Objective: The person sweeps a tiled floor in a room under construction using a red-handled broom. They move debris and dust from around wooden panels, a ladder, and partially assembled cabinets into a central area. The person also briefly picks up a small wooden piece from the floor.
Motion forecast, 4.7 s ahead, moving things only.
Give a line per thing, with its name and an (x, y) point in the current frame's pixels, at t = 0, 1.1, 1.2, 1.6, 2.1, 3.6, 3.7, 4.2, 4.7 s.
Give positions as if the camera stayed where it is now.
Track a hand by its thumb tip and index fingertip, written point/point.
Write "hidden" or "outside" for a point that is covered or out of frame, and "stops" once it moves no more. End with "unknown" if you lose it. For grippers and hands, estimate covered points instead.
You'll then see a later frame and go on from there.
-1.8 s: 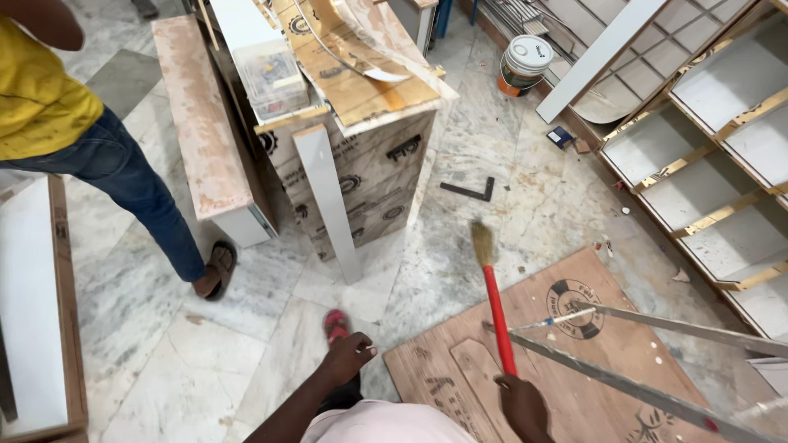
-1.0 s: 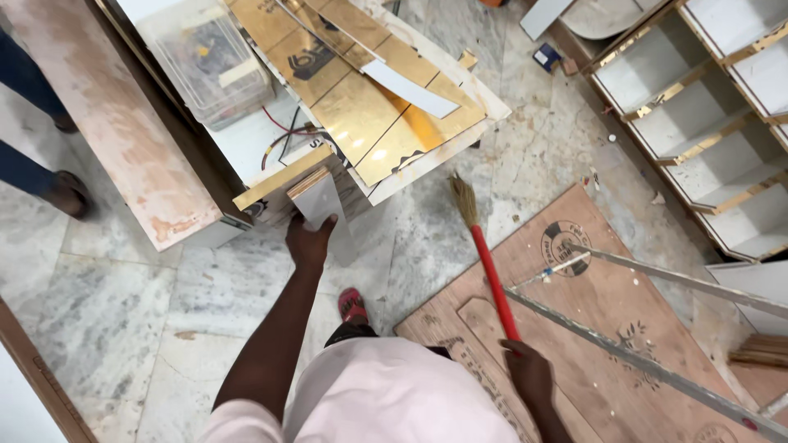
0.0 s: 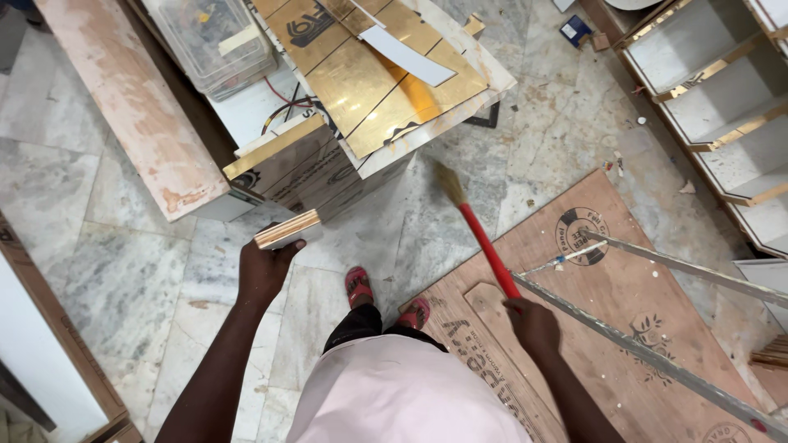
red-handled grass broom: (477, 230) (512, 271) (488, 286) (500, 271) (579, 255) (428, 283) (420, 290) (449, 339) (495, 272)
white laminated plywood strip: (291, 230) (351, 200) (361, 206) (375, 214) (338, 340) stops
left hand: (304, 243)/(290, 233) (335, 201)/(328, 197) (339, 203)/(332, 195) (343, 208)/(340, 194) (350, 290)/(340, 289) (420, 316)/(416, 309) (416, 319)/(416, 325) (421, 339)/(419, 338) (419, 293)/(411, 297)
right hand: (508, 311)/(507, 303) (546, 379)/(546, 372) (547, 387)/(545, 382) (539, 328)/(535, 325) (543, 304)/(540, 306) outside (484, 420)/(472, 417) (496, 432)/(483, 392) (513, 344)/(518, 326)

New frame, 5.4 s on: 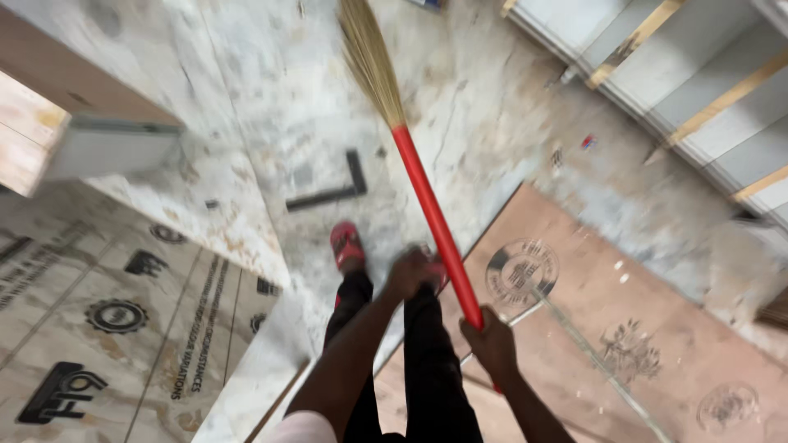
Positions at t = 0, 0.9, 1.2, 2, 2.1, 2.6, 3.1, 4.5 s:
red-handled grass broom: (421, 191) (399, 203) (399, 218) (378, 120) (342, 143) (277, 178) (261, 210) (310, 227)
black metal try square: (341, 193) (289, 233) (289, 271) (321, 218) (325, 206) (274, 238) (263, 235) (274, 237)
left hand: (416, 248)/(421, 253) (318, 210)/(298, 211) (312, 244)/(288, 243) (342, 204)/(325, 204) (338, 207)/(321, 207) (303, 234)/(281, 223) (297, 235)/(277, 233) (307, 236)/(288, 232)
right hand: (463, 321)/(474, 324) (531, 334)/(538, 315) (502, 287)/(506, 270) (431, 207)/(435, 188) (405, 227)/(405, 200) (364, 250)/(359, 232) (357, 286)/(347, 262) (394, 277)/(376, 256)

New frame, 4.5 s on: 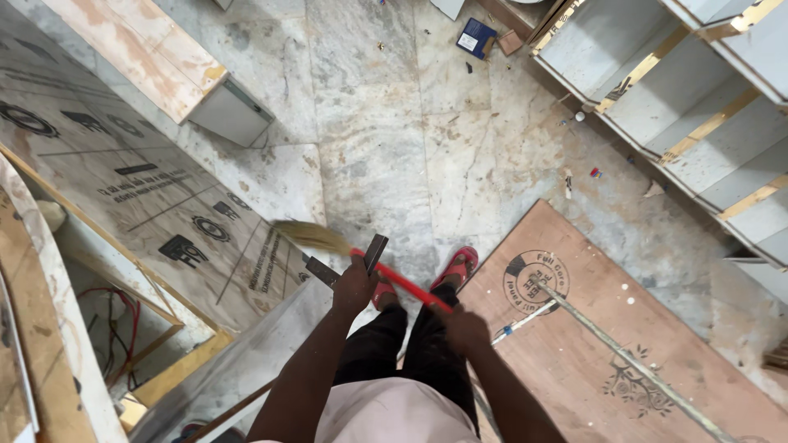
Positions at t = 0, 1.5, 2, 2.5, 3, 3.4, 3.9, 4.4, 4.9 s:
red-handled grass broom: (376, 267) (338, 217) (408, 216) (279, 211) (404, 224) (339, 241) (418, 300) (313, 347) (366, 376)
black metal try square: (347, 271) (283, 257) (265, 236) (239, 230) (225, 233) (246, 230) (217, 236) (189, 274) (263, 255)
small blue box: (475, 38) (475, 38) (475, 38) (475, 38) (414, 112) (452, 169) stops
left hand: (378, 273)/(360, 267) (324, 259)/(305, 257) (305, 252)/(287, 245) (277, 242)/(259, 237) (266, 249)/(247, 239) (279, 256)/(266, 238) (252, 266)/(244, 244) (215, 305)/(195, 291) (276, 296)/(265, 273)
right hand: (453, 324)/(435, 302) (389, 316)/(388, 290) (379, 309)/(392, 292) (325, 298)/(317, 278) (376, 284)/(392, 271) (317, 360)/(330, 339) (369, 375)/(390, 363) (295, 441)/(308, 419) (305, 428)/(293, 432)

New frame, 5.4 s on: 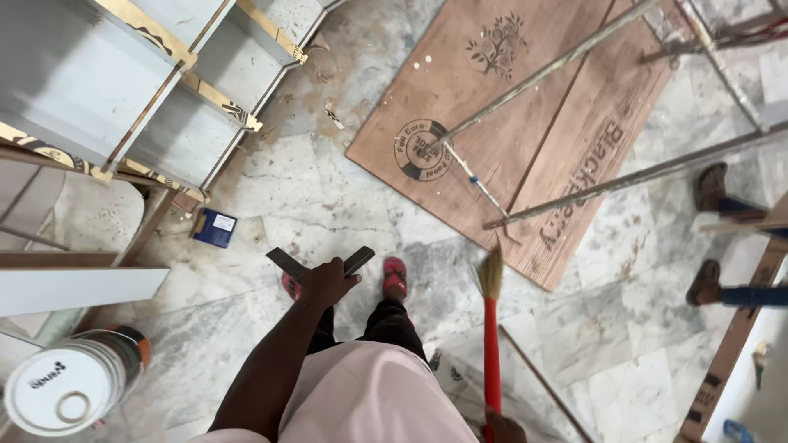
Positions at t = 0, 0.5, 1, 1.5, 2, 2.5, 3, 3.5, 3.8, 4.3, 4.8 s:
red-handled grass broom: (491, 338) (369, 223) (469, 299) (388, 218) (402, 198) (395, 161) (368, 174) (346, 100) (365, 46) (378, 146) (269, 222)
black metal try square: (318, 271) (279, 278) (329, 268) (291, 282) (272, 265) (255, 292) (286, 299) (242, 260) (223, 254) (214, 232) (226, 296)
small blue box: (215, 228) (215, 228) (215, 228) (215, 228) (215, 228) (215, 228) (215, 228) (215, 228) (215, 228) (215, 228) (76, 188)
left hand: (361, 279)/(337, 275) (322, 285)/(302, 281) (368, 286)/(347, 277) (334, 288)/(312, 283) (316, 270)/(294, 268) (301, 286)/(280, 287) (329, 284)/(309, 292) (278, 235)/(261, 250) (265, 232)/(245, 244) (259, 227)/(242, 228) (261, 271)/(246, 279)
right hand: (481, 395)/(482, 404) (384, 271)/(385, 283) (463, 394)/(463, 392) (389, 248)/(389, 256) (398, 255)/(394, 263) (435, 228)/(439, 222) (465, 139)/(450, 130) (380, 59)/(380, 60) (419, 82)/(422, 78) (464, 161)/(462, 145) (339, 226)/(335, 216)

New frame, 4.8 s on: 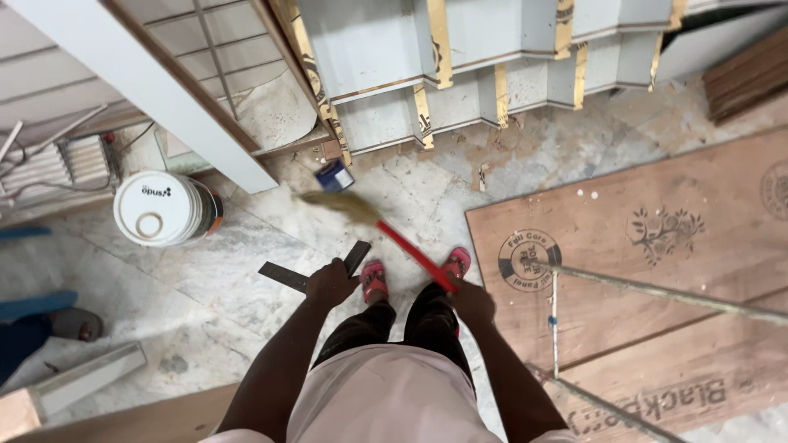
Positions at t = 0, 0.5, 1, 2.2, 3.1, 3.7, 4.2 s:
red-handled grass broom: (394, 237) (515, 217) (382, 240) (403, 235) (483, 224) (625, 201) (470, 260)
black metal try square: (314, 278) (342, 264) (340, 236) (340, 252) (345, 241) (335, 251) (372, 261)
small blue box: (334, 177) (584, 207) stops
left hand: (359, 281)/(339, 274) (382, 282)/(363, 271) (381, 252)/(363, 240) (383, 264)/(363, 254) (385, 254)/(365, 243) (376, 260)/(354, 252) (404, 279)/(385, 267)
right hand: (451, 295)/(453, 281) (502, 300)/(518, 290) (445, 326)/(443, 308) (459, 320)/(458, 304) (501, 335)/(510, 316) (585, 291)/(592, 288) (439, 256)/(441, 262)

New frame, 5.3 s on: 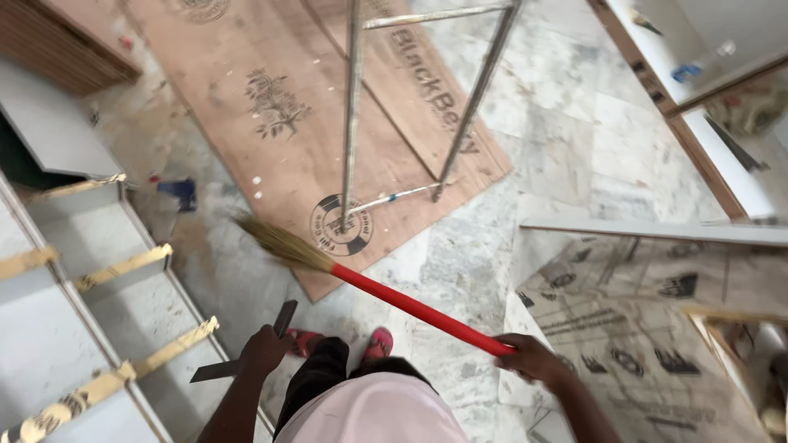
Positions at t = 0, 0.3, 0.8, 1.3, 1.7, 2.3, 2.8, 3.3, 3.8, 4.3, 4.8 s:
red-handled grass broom: (376, 289) (467, 293) (380, 286) (454, 327) (539, 402) outside (558, 416) (566, 409) outside outside outside
black metal try square: (250, 354) (256, 335) (300, 282) (366, 265) (453, 268) (615, 308) (605, 301) (626, 354) (608, 434) outside outside
left hand: (293, 336)/(272, 340) (300, 331)/(280, 330) (339, 279)/(314, 285) (377, 273)/(357, 272) (464, 307)/(452, 291) (600, 380)/(609, 366) (573, 365)/(585, 351) (571, 374)/(589, 375) (541, 413)/(554, 429) outside outside
right hand: (496, 361)/(490, 345) (531, 378)/(532, 366) (426, 354)/(430, 341) (450, 414)/(462, 411) (535, 441)/outside (610, 384)/(625, 388) (593, 379)/(602, 381) (576, 397)/(587, 405) outside outside outside

